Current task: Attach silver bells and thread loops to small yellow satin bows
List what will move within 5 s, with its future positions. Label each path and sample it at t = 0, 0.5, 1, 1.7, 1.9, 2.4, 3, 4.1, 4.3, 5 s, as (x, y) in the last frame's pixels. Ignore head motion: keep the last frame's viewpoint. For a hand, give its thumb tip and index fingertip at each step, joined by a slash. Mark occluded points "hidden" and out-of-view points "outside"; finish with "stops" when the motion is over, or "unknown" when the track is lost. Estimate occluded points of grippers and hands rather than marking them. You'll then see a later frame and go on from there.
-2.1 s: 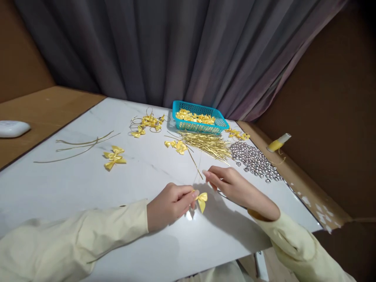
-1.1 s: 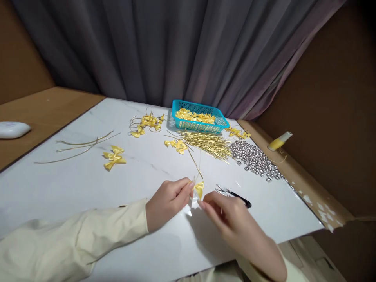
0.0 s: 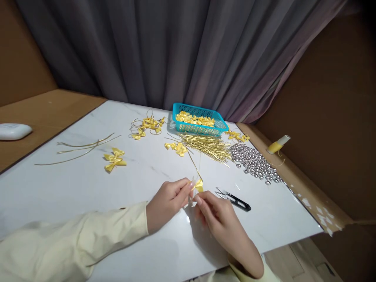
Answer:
yellow satin bow: (198, 186) (201, 189) (203, 190) (203, 194) (189, 167) (185, 167) (187, 169) (193, 174) (193, 176) (199, 185)
sewing needle with yellow thread: (193, 197) (195, 192) (199, 197) (199, 200) (214, 197) (295, 193) (285, 191) (283, 191) (277, 189) (253, 184)
left hand: (194, 184)/(190, 200) (199, 191)/(192, 208) (200, 191)/(190, 210) (195, 188)/(190, 204) (183, 165)/(183, 178) (182, 165)/(182, 179) (184, 165)/(183, 179) (191, 172)/(190, 186) (192, 172)/(191, 182) (198, 182)/(198, 188)
right hand: (198, 201)/(197, 214) (197, 196)/(200, 214) (201, 199)/(208, 223) (202, 203)/(205, 224) (217, 200)/(213, 210) (308, 203)/(313, 197) (292, 191)/(287, 194) (290, 184)/(278, 180) (282, 187)/(277, 181) (262, 186)/(255, 184)

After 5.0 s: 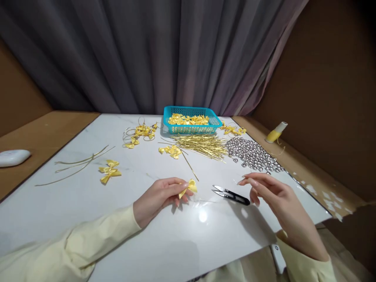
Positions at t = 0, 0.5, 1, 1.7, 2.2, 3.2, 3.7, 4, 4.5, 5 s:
yellow satin bow: (190, 188) (193, 189) (202, 211) (202, 215) (203, 215) (202, 215) (203, 215) (202, 213) (200, 207) (194, 187)
sewing needle with yellow thread: (244, 180) (277, 182) (273, 176) (242, 154) (238, 157) (237, 154) (236, 153) (241, 150) (253, 140) (274, 139)
small silver bell: (236, 160) (236, 160) (236, 160) (236, 160) (236, 158) (236, 156) (236, 155) (240, 153) hidden hidden
left hand: (188, 185)/(190, 191) (192, 189)/(193, 190) (203, 209)/(203, 213) (204, 213)/(203, 221) (205, 214)/(203, 220) (204, 214)/(203, 220) (204, 213)/(204, 220) (203, 211)/(203, 216) (201, 206)/(201, 211) (194, 185)/(194, 187)
right hand: (253, 181)/(247, 180) (287, 181)/(283, 172) (275, 176)/(273, 180) (250, 159)/(247, 163) (242, 157)/(239, 157) (238, 154)/(239, 156) (241, 156)/(235, 153) (244, 150)/(241, 149) (257, 143)/(255, 140) (278, 138)/(271, 145)

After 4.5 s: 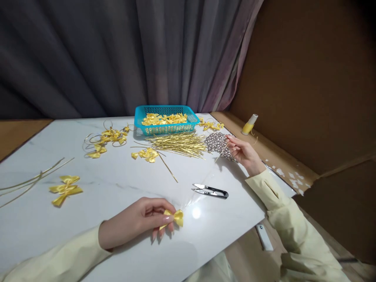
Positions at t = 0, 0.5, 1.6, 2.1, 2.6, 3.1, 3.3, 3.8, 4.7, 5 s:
yellow satin bow: (174, 218) (167, 196) (154, 195) (156, 202) (158, 204) (164, 213) (164, 216) (166, 218) (166, 218) (168, 220)
sewing needle with yellow thread: (226, 137) (240, 136) hidden hidden hidden (166, 5) (170, 53) (177, 84) (189, 109) (214, 139)
small silver bell: hidden hidden hidden (155, 210) (156, 211) (159, 219) (159, 223) (161, 226) (162, 226) hidden
left hand: (174, 216)/(176, 221) (166, 194)/(169, 195) (153, 192)/(156, 200) (156, 199)/(161, 204) (159, 200)/(162, 205) (163, 208)/(166, 214) (164, 211)/(167, 216) (165, 215)/(170, 219) (168, 223)/(170, 221) (170, 225)/(172, 224)
right hand: (229, 140)/(227, 137) (244, 135)/(238, 142) outside unknown

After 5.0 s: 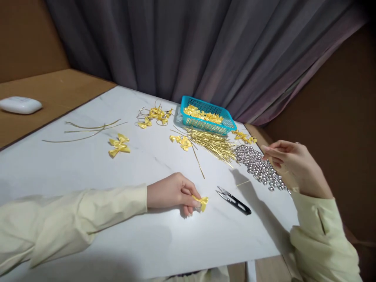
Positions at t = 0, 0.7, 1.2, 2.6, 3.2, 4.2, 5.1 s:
yellow satin bow: (201, 202) (201, 204) (202, 203) (202, 202) (202, 201) (203, 200) (205, 192)
sewing needle with yellow thread: (262, 147) (208, 195) (204, 193) (205, 193) (206, 192) (205, 193) (209, 187)
left hand: (204, 207)/(203, 207) (202, 211)/(201, 210) (201, 209)/(200, 209) (203, 208)/(200, 208) (204, 207)/(201, 206) (203, 207)/(201, 206) (207, 196)/(204, 193)
right hand: (264, 148)/(268, 153) (226, 193)/(213, 201) (220, 195)/(207, 201) (219, 194)/(210, 201) (221, 194)/(210, 199) (221, 196)/(212, 199) (223, 194)/(216, 196)

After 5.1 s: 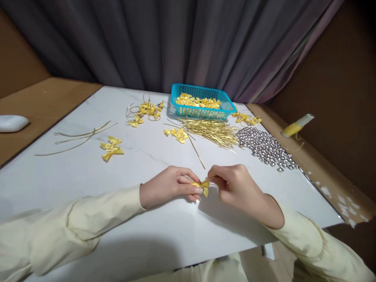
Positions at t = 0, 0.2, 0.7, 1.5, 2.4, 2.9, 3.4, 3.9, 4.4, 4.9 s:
yellow satin bow: (202, 186) (202, 185) (203, 187) (203, 191) (197, 193) (199, 181) (198, 167) (204, 149) (215, 147) (219, 155)
sewing needle with yellow thread: (206, 180) (207, 179) (204, 179) (203, 181) (201, 180) (204, 176) (226, 161) hidden hidden hidden
small silver bell: (200, 190) (201, 191) (199, 191) (201, 200) (196, 193) (194, 189) (193, 181) hidden (215, 152) (215, 158)
left hand: (204, 191)/(202, 187) (204, 186)/(202, 185) (200, 183)/(202, 183) (191, 191)/(201, 191) (190, 189)/(201, 191) (191, 179)/(201, 179) (192, 167)/(198, 166) (201, 149)/(203, 150) (213, 146)/(214, 147) (218, 149)/(222, 155)
right hand: (222, 186)/(214, 189) (222, 184)/(214, 187) (219, 180)/(211, 184) (211, 180)/(211, 186) (206, 181)/(212, 186) (213, 176)/(217, 182) (230, 156)/(243, 170) unknown

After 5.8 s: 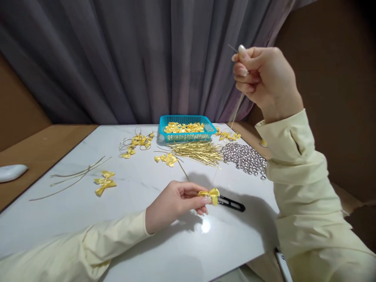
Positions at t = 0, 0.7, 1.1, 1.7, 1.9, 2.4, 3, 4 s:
yellow satin bow: (210, 195) (202, 210) (202, 209) (202, 208) (202, 207) (201, 205) (202, 202) (202, 201)
sewing needle with yellow thread: (233, 49) (211, 195) (207, 201) (206, 200) (206, 200) (205, 199) (207, 197) (205, 195)
small silver bell: (207, 198) (198, 211) (199, 210) (199, 209) (199, 209) (199, 208) hidden hidden
left hand: (210, 202)/(213, 198) (203, 214)/(205, 216) (204, 213)/(206, 214) (202, 213)/(205, 214) (201, 212)/(204, 213) (200, 210)/(203, 211) (202, 208)/(204, 208) (204, 204)/(204, 205)
right hand: (237, 56)/(237, 64) (222, 193)/(226, 203) (219, 200)/(219, 205) (220, 201)/(217, 204) (219, 201)/(216, 204) (216, 199)/(216, 204) (216, 198)/(216, 203) (219, 201)/(215, 203)

